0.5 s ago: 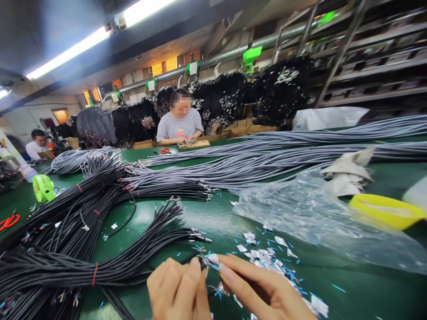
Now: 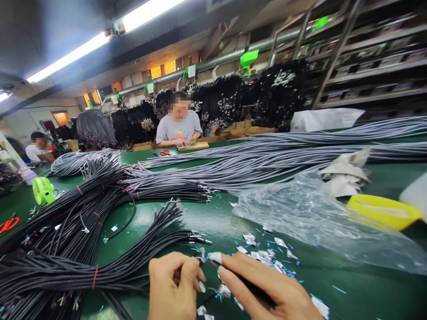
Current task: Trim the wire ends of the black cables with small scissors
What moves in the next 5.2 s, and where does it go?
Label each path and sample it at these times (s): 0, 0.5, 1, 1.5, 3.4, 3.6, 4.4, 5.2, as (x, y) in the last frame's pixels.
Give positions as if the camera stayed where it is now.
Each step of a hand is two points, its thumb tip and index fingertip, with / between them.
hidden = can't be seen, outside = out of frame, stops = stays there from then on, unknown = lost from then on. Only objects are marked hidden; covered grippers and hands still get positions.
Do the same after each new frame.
small black scissors: hidden (258, 278) (249, 264) (256, 257) hidden hidden hidden (243, 265)
black cable with stripped wire ends: (188, 269) (193, 279) (201, 278) (193, 278) hidden (191, 273) (190, 273) (193, 280)
left hand: (196, 253)/(203, 285) (210, 266)/(214, 286) (208, 271)/(215, 280) (208, 271)/(209, 290) unknown

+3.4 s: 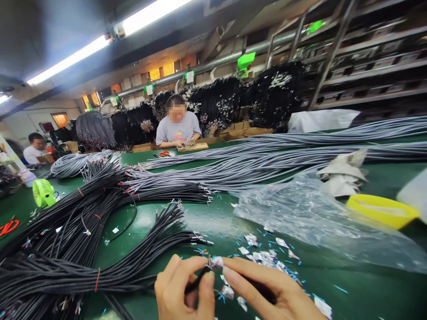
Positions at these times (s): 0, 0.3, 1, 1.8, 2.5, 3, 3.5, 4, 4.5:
small black scissors: hidden hidden hidden (247, 266) (284, 244) (248, 267) (266, 279) (243, 280) (262, 270)
black cable with stripped wire ends: hidden (195, 274) (193, 275) (197, 282) (197, 271) (203, 278) (202, 266) (207, 277) (203, 280)

